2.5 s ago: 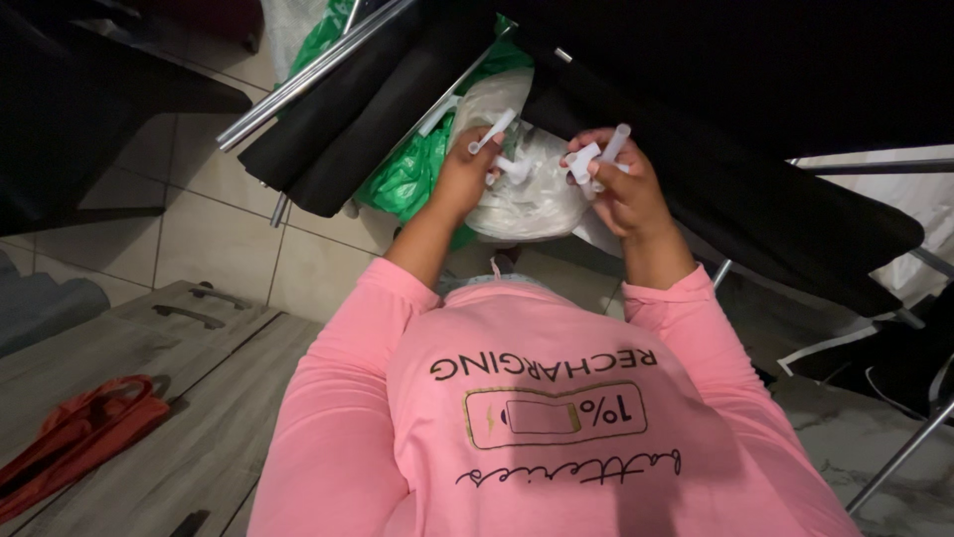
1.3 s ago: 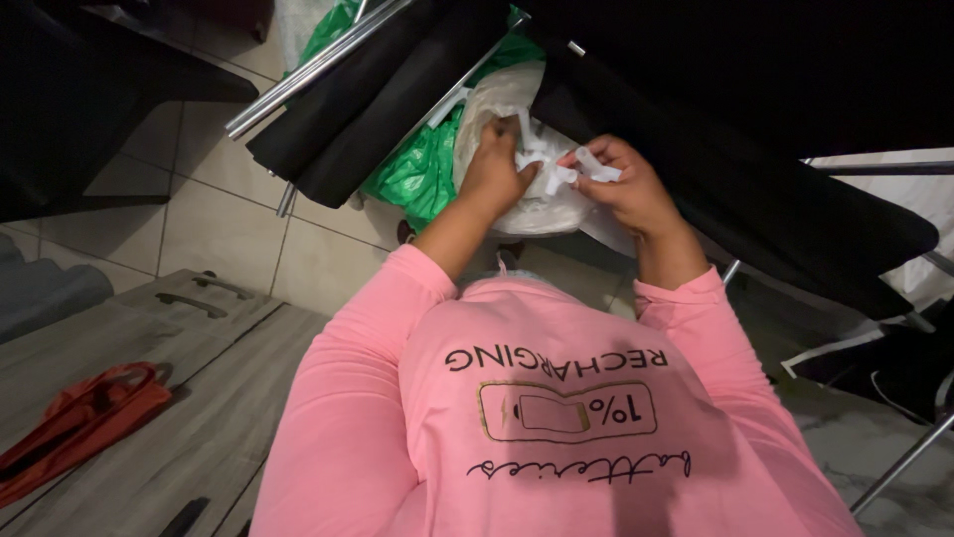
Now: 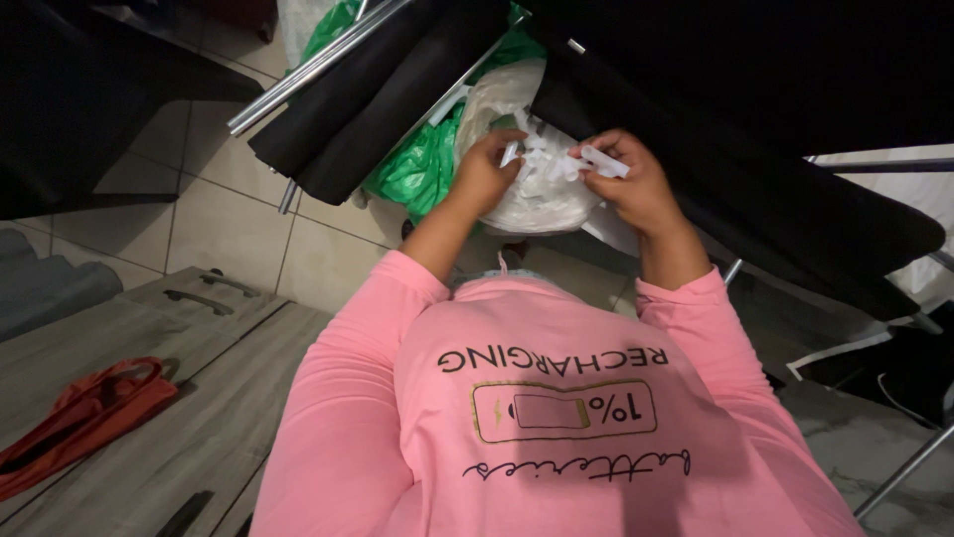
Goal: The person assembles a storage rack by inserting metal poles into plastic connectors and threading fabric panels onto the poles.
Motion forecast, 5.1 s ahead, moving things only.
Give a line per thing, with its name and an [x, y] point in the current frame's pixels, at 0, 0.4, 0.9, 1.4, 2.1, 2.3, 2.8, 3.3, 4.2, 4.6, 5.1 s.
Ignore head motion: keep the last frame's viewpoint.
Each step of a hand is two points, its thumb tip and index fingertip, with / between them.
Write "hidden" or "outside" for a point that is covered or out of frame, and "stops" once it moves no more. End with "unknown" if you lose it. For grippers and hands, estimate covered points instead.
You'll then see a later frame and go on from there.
white plastic corner connector: [602, 161] [614, 170] [616, 178] [564, 173] [490, 177] [486, 172] [449, 167] [427, 171] [401, 183] [393, 186] [357, 185]
white plastic corner connector: [565, 169] [572, 179] [577, 193] [590, 172] [555, 154] [547, 150] [512, 144] hidden hidden hidden hidden
left hand: [522, 163]/[521, 136] [526, 168]/[529, 136] [518, 150]/[514, 126] [543, 186]/[550, 172] [478, 174]/[498, 168] [469, 178]/[491, 168] [441, 174]/[448, 166] [422, 191]/[414, 151] [405, 211]/[397, 156] [389, 213]/[380, 167] [359, 197]/[351, 155]
right hand: [585, 177]/[589, 149] [591, 188]/[600, 159] [591, 195]/[602, 175] [571, 188]/[569, 162] [564, 172]/[561, 146] [557, 174]/[557, 145] [511, 161]/[512, 134] [451, 189]/[448, 167] [424, 207]/[418, 186] [400, 211]/[412, 199] [377, 219]/[378, 200]

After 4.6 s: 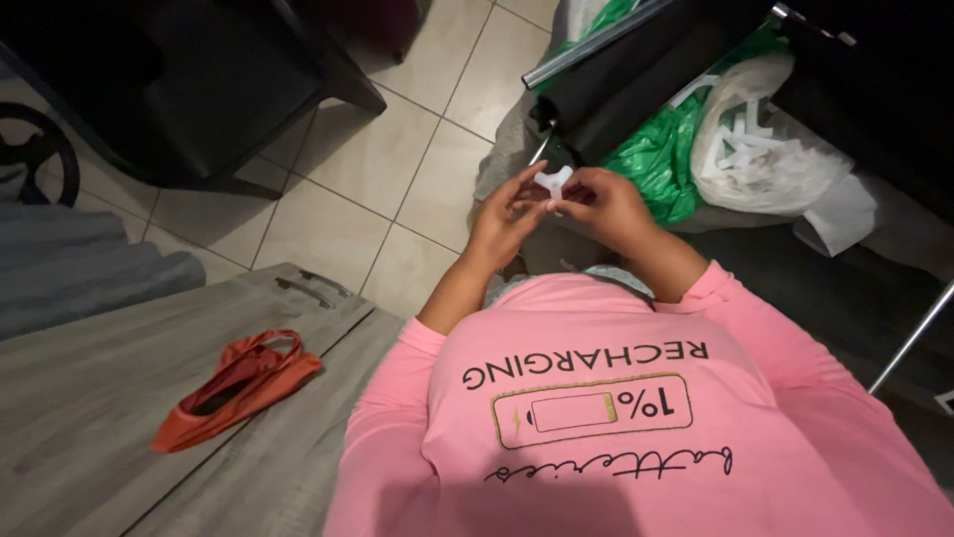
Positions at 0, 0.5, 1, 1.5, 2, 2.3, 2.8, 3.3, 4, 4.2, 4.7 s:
white plastic corner connector: [553, 182] [519, 179] [486, 188] [497, 198] [503, 196] [503, 196] [502, 201] [502, 206] [509, 211] [508, 209] [504, 216]
thin metal pole: [541, 148] [541, 148] [541, 148] [541, 148] [468, 148] [459, 146] [459, 150] [465, 148] [474, 153] [479, 154] [490, 156]
left hand: [550, 207]/[543, 162] [522, 190]/[515, 151] [475, 179]/[499, 161] [487, 179]/[508, 174] [491, 180]/[510, 164] [491, 181]/[505, 163] [484, 173]/[506, 166] [482, 175]/[504, 168] [478, 181]/[511, 185] [474, 185]/[508, 188] [504, 197]/[501, 197]
right hand: [555, 207]/[566, 196] [537, 213]/[538, 195] [541, 211]/[542, 200] [539, 174]/[530, 173] [517, 162]/[511, 173] [511, 166]/[507, 176] [509, 172]/[503, 180] [511, 171]/[502, 174] [510, 171]/[508, 184] stops

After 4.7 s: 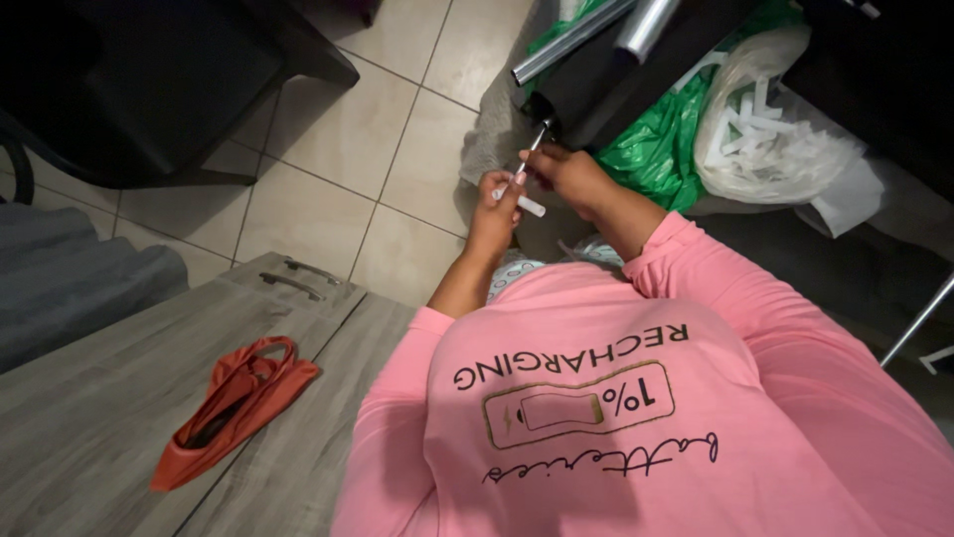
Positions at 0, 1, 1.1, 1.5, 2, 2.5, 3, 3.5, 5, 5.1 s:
left hand: [519, 179]/[514, 178] [525, 176]/[532, 186] [525, 174]/[533, 184] [527, 177]/[534, 184] [531, 179]/[532, 187] [535, 181]/[527, 186] [536, 176]/[529, 178] [547, 191]/[533, 189] [539, 184]/[548, 187] [539, 183]/[547, 186]

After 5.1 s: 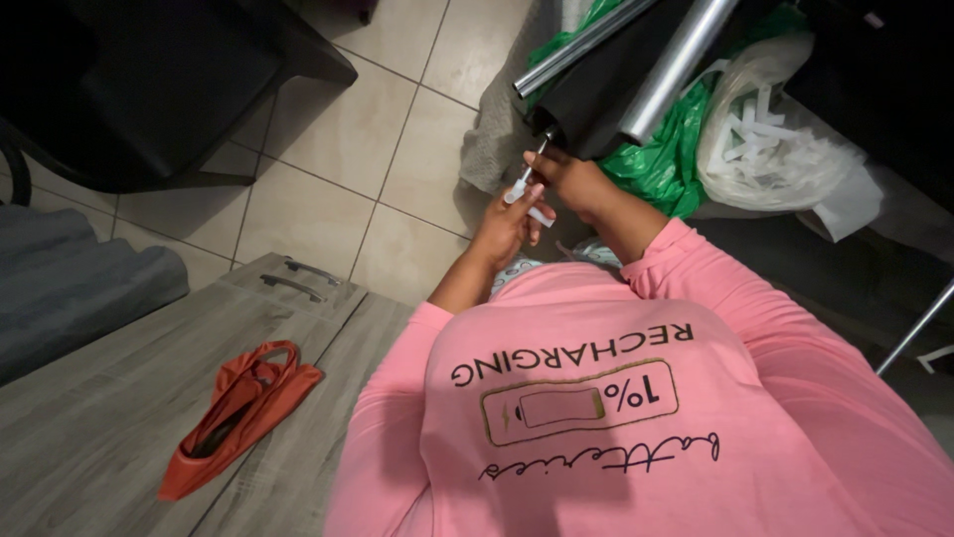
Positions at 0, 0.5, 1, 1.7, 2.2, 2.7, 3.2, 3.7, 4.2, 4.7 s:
white plastic corner connector: [522, 198] [520, 198] [529, 199] [535, 186] [537, 173] [553, 165] stops
thin metal pole: [540, 154] [536, 155] [544, 151] [555, 140] [553, 125] [561, 127] stops
left hand: [535, 188]/[542, 190] [531, 193]/[524, 192] [540, 189]/[545, 190] [548, 178]/[555, 175] [542, 185]/[528, 172] [556, 170]/[551, 166] [560, 172]/[557, 172] [559, 169]/[555, 170] [558, 171]/[554, 162] [565, 163]/[561, 166]
right hand: [532, 156]/[528, 167] [529, 156]/[527, 168] [537, 153]/[534, 164] [547, 139]/[544, 149] [553, 122]/[552, 139] [556, 125]/[552, 136] [560, 128]/[555, 136] stops

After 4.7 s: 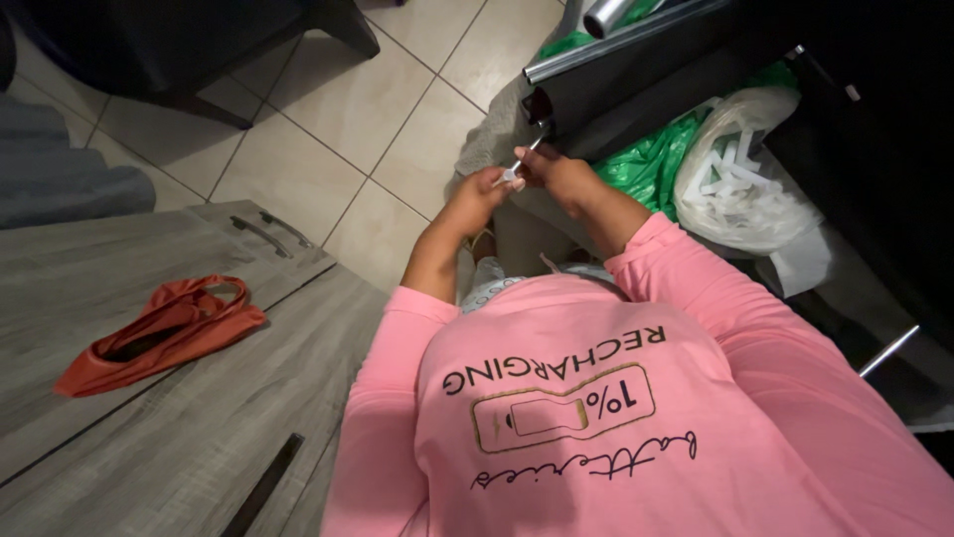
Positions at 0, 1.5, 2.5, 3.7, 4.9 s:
white plastic corner connector: [507, 176] [513, 173] [514, 179] [525, 177] [533, 174]
thin metal pole: [528, 152] [534, 151] [536, 154] [544, 159] [550, 154]
left hand: [520, 182]/[517, 185] [528, 172]/[518, 180] [532, 181]/[523, 185] [542, 178]/[532, 190] [553, 176]/[532, 189]
right hand: [524, 152]/[520, 161] [527, 154]/[520, 160] [533, 156]/[526, 157] [543, 158]/[535, 176] [550, 155]/[540, 175]

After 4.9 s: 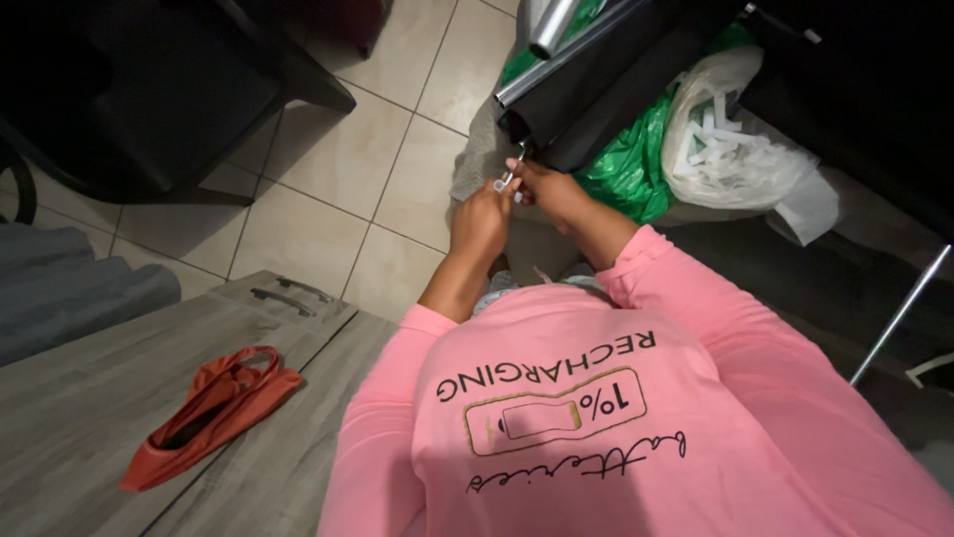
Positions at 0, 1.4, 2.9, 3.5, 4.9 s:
white plastic corner connector: [502, 183] [514, 194] hidden [420, 154] [420, 154]
thin metal pole: [517, 160] [551, 165] hidden [607, 75] [607, 75]
black fabric panel: [611, 90] [621, 97] [513, 56] [490, 34] outside
black fabric panel: [862, 134] [862, 134] [862, 134] [862, 134] [822, 103]
left hand: [514, 183]/[501, 199] [518, 207]/[511, 182] [487, 68]/[478, 45] [463, 86]/[457, 42] outside
right hand: [512, 163]/[508, 183] [601, 159]/[604, 139] [697, 233]/[704, 223] [724, 241]/[726, 231] [799, 112]/[834, 81]

